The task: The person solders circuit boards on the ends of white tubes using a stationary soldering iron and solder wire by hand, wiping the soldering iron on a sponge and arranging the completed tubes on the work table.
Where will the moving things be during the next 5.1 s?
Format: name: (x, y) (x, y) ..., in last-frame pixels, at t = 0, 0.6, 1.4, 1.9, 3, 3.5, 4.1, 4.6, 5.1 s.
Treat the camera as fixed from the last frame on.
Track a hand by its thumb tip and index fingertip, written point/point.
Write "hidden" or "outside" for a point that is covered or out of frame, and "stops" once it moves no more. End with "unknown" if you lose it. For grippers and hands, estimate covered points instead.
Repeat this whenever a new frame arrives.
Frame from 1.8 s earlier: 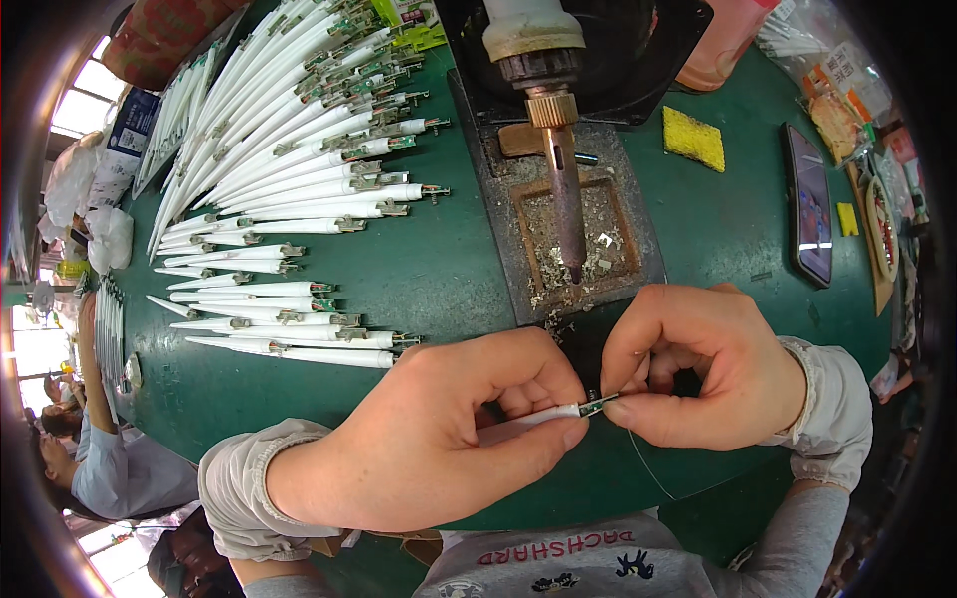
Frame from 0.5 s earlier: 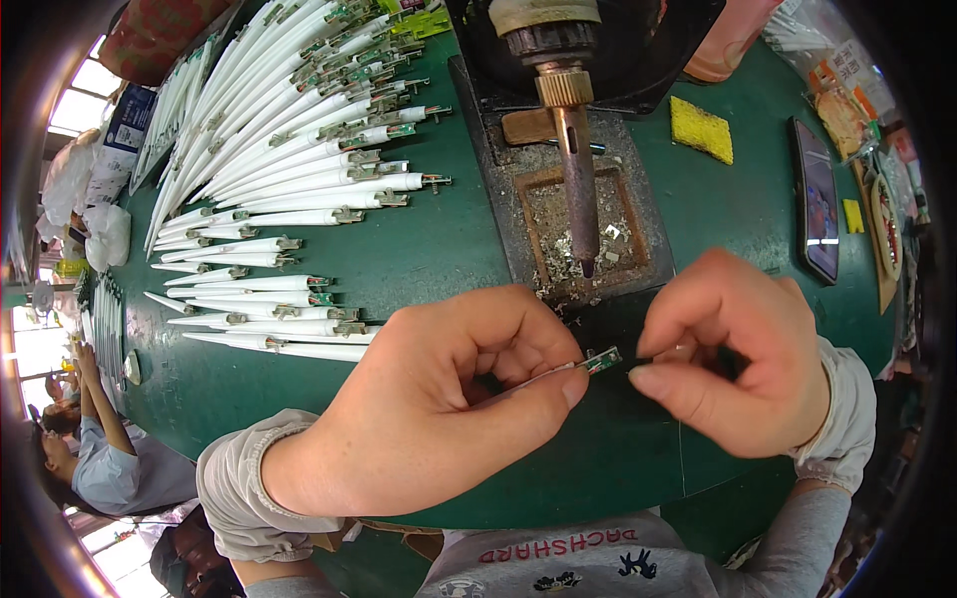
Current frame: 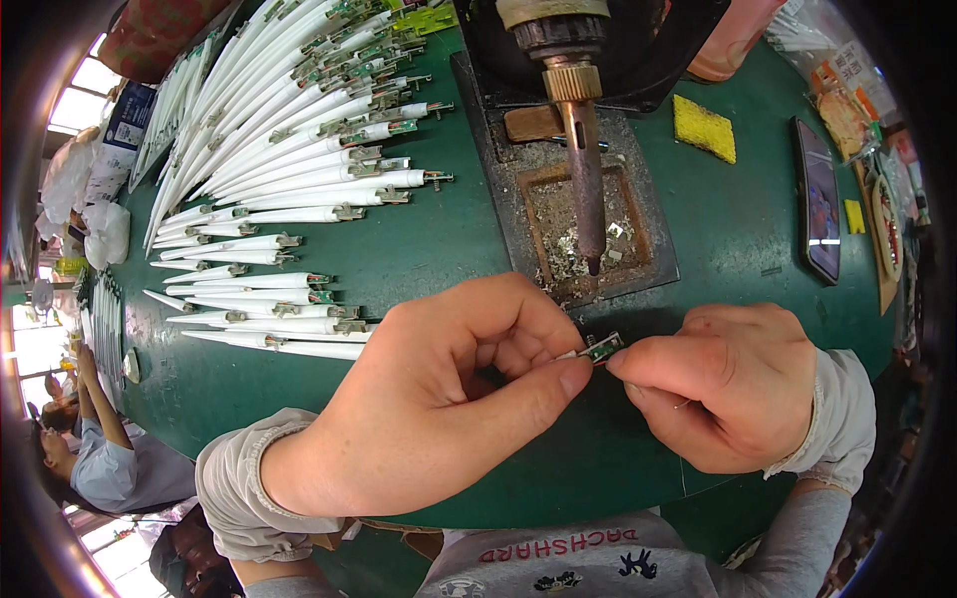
thin solder wire: (677, 410) (653, 434) (662, 392) (674, 391) (657, 411) (671, 396) (658, 386) stops
white tube with circuit board: (556, 360) (556, 334) (576, 290) (456, 382) (515, 365) (511, 337) (505, 334) (508, 353) (542, 402)
left hand: (575, 379)/(566, 357) (566, 352)/(557, 330) (560, 296)/(553, 291) (536, 295)/(535, 294) (553, 374)/(556, 354) (565, 326)/(553, 312) (571, 309)/(556, 294) (565, 344)/(556, 324) (570, 410)/(576, 387)
right hand: (646, 369)/(635, 353) (665, 388)/(670, 341) (643, 299)/(660, 295) (641, 319)/(658, 292) (610, 340)/(622, 326) (646, 331)/(668, 309) (640, 306)/(661, 279) (651, 297)/(675, 276) (651, 300)/(670, 283)

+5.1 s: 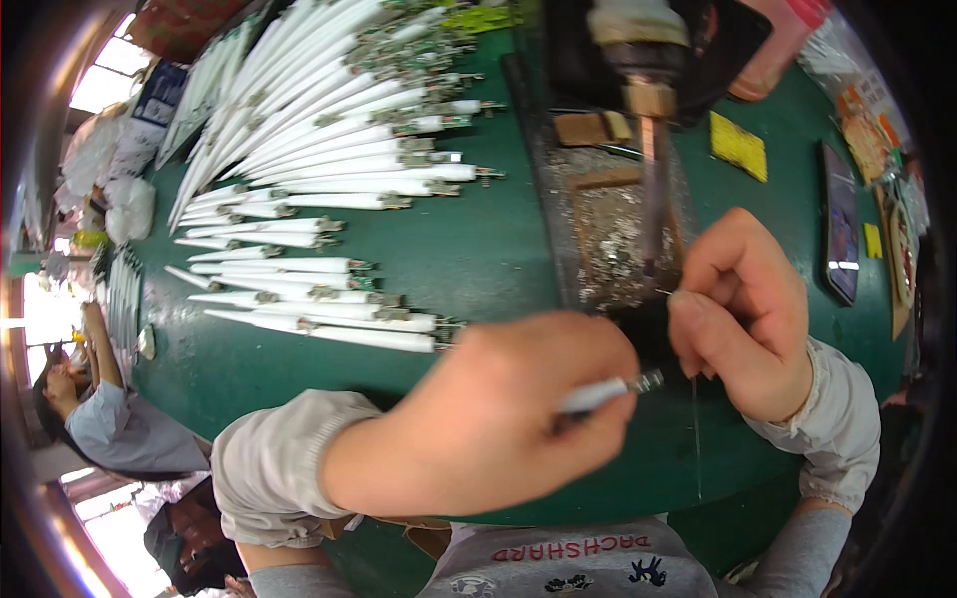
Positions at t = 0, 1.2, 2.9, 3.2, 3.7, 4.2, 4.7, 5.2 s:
thin solder wire: (695, 389) (676, 437) (675, 413) (688, 394) (690, 386) (692, 385) (688, 348) (677, 374)
white tube with circuit board: (576, 399) (609, 415) stops
white tube with circuit board: (299, 265) (339, 373) (547, 380) (613, 320) (622, 297) (606, 304) (599, 361) (604, 364)
left hand: (603, 408)/(610, 386) (563, 398)/(593, 366) (587, 387)/(590, 365) (599, 340)/(590, 326) (611, 306)/(595, 307) (587, 311)/(578, 309) (586, 368)/(603, 346) (579, 376)/(598, 353)
right hand: (687, 305)/(704, 291) (669, 404)/(675, 350) (670, 375)/(664, 330) (681, 344)/(702, 313) (692, 321)/(714, 296) (690, 330)/(714, 294) (658, 370)/(666, 331) (648, 365)/(656, 354)

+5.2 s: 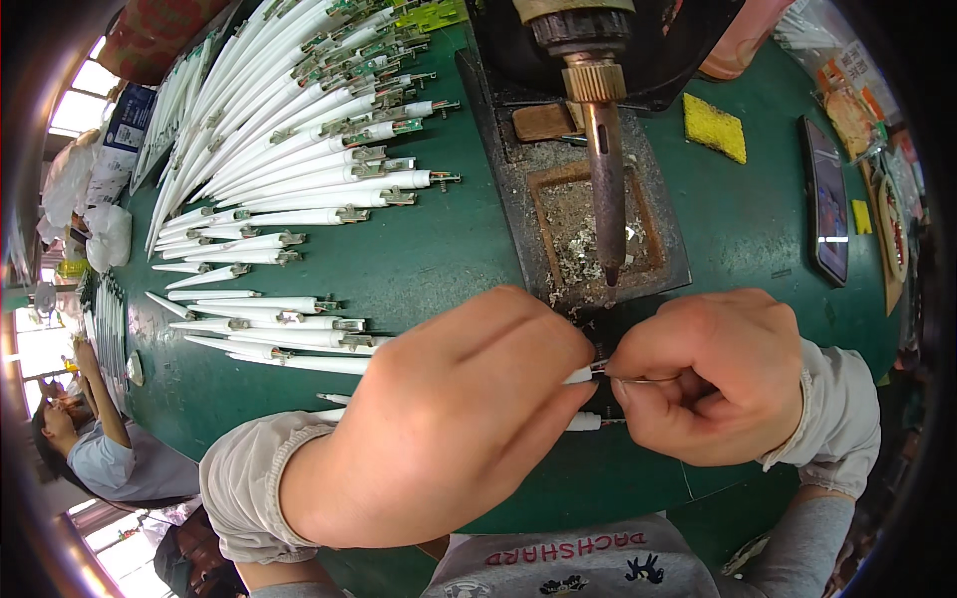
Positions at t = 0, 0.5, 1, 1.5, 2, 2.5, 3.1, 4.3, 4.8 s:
thin solder wire: (658, 380) (679, 431) (671, 407) (661, 395) (662, 389) (675, 392) (670, 405) hidden (676, 441)
white tube with circuit board: (577, 375) (528, 362) (579, 322) (593, 293) (564, 293) (567, 341) (461, 383) (487, 377) (487, 377)
white tube with circuit board: hidden hidden hidden hidden hidden hidden hidden (400, 295) (523, 388)
left hand: (554, 385)/(571, 362) (569, 394)/(561, 344) (580, 339)/(563, 318) (573, 314)/(560, 299) (553, 313)/(546, 295) (574, 367)/(561, 339) (538, 488)/(560, 463) (383, 306)/(395, 276) (561, 410)/(573, 366)
right hand: (627, 370)/(633, 361) (656, 375)/(670, 333) (660, 353)/(676, 317) (657, 318)/(677, 285) (658, 296)/(669, 268) (659, 291)/(668, 273) (657, 313)/(668, 300) (632, 457)/(652, 439) (647, 386)/(640, 340)

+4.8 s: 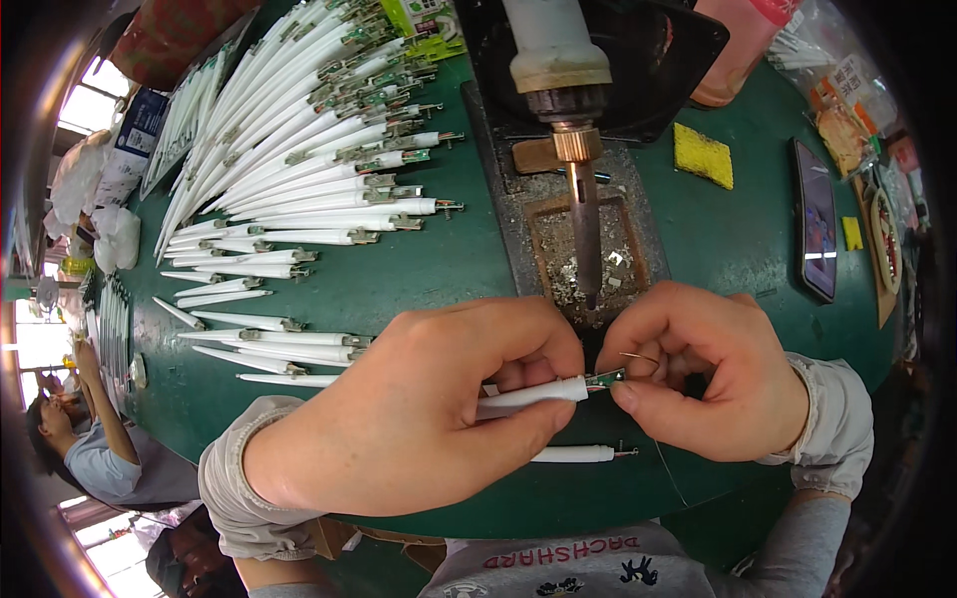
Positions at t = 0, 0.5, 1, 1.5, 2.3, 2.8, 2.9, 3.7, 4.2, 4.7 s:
thin solder wire: (656, 448) (645, 436) (638, 433) (636, 431) (667, 432) (654, 401) (656, 400) (637, 412) (658, 359) (668, 473)
white tube with circuit board: (516, 399) (510, 406) (511, 407) (510, 406) (497, 373) (488, 351) (486, 353) (488, 360) (519, 383) (513, 406)
right hand: (629, 398)/(623, 357) (626, 403)/(616, 366) (617, 394)/(605, 360) (611, 376)/(607, 358) (634, 345)/(651, 328) (662, 306)/(677, 296) (664, 308)/(680, 299) (658, 334)/(677, 308) (624, 378)/(620, 342) (626, 417)/(623, 408)

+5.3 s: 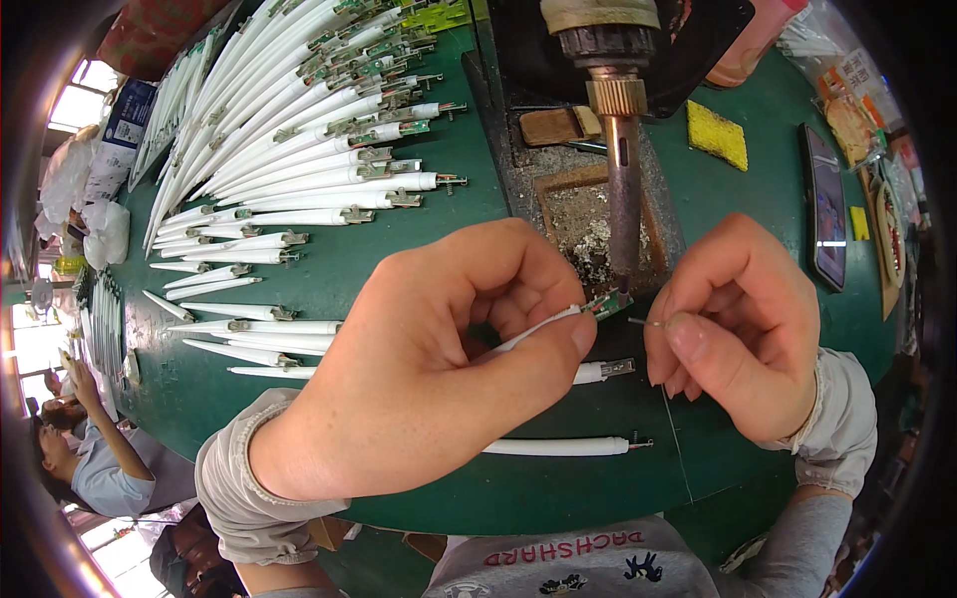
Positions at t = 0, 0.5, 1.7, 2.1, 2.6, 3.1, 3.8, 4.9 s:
thin solder wire: (664, 396) (654, 390) hidden (655, 398) (656, 458) (652, 446) (664, 445) (665, 407)
white tube with circuit board: (520, 338) (521, 332) (402, 435) (468, 442) stops
white tube with circuit board: hidden hidden (356, 348) (395, 338) (312, 402) (522, 417) (524, 396) (520, 340)
left hand: (570, 347)/(558, 319) (581, 334)/(566, 297) (558, 439)/(572, 421) (380, 355)/(393, 327) (533, 431)/(559, 412) (565, 427)/(573, 396) (569, 402)/(573, 385) (579, 344)/(573, 309)
right hand: (679, 339)/(685, 307) (679, 304)/(682, 283) (841, 427)/(856, 380) (654, 420)/(669, 403) (647, 420)/(652, 384) (640, 418)/(645, 379) (629, 390)/(635, 350) (683, 316)/(693, 278)

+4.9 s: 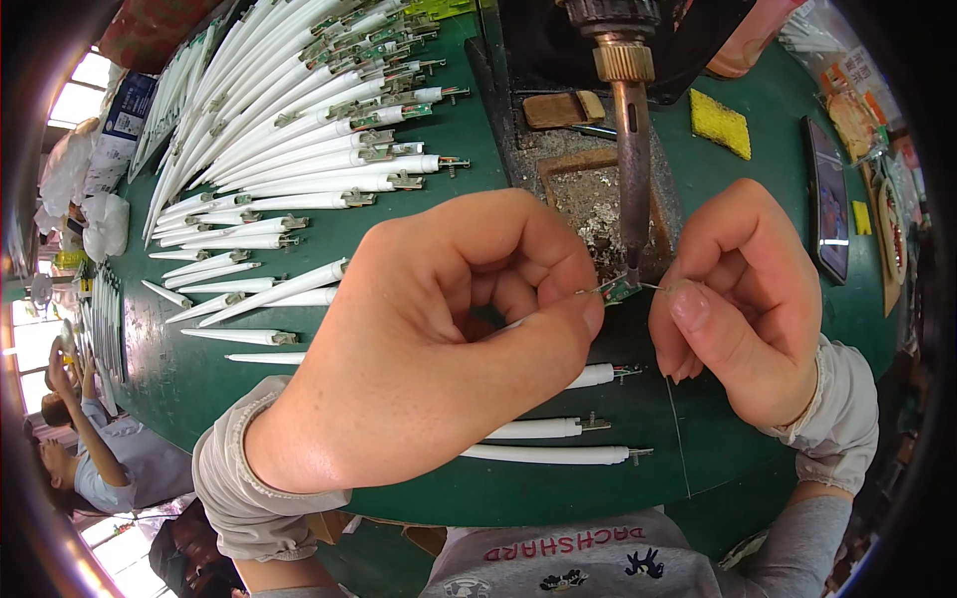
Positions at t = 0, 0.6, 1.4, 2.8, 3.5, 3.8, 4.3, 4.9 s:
thin solder wire: (670, 392) (663, 388) (655, 394) (654, 415) (656, 423) (652, 425) (650, 419) (660, 393)
white tube with circuit board: (520, 321) (535, 334) (584, 279) (503, 368) stops
white tube with circuit board: (277, 357) (277, 357) (277, 357) (200, 343) (527, 385) (530, 388) (525, 389) (518, 332)
left hand: (581, 325)/(575, 289) (581, 335)/(574, 307) (595, 306)/(581, 260) (415, 365)/(418, 336) (540, 402)/(552, 358) (555, 402)/(558, 361) (563, 392)/(568, 363) (563, 327)/(559, 303)
right hand: (688, 296)/(697, 259) (643, 327)/(648, 271) (676, 288)/(680, 255) (642, 367)/(650, 341) (638, 385)/(638, 339) (634, 390)/(637, 339) (637, 386)/(636, 330) (680, 290)/(686, 262)

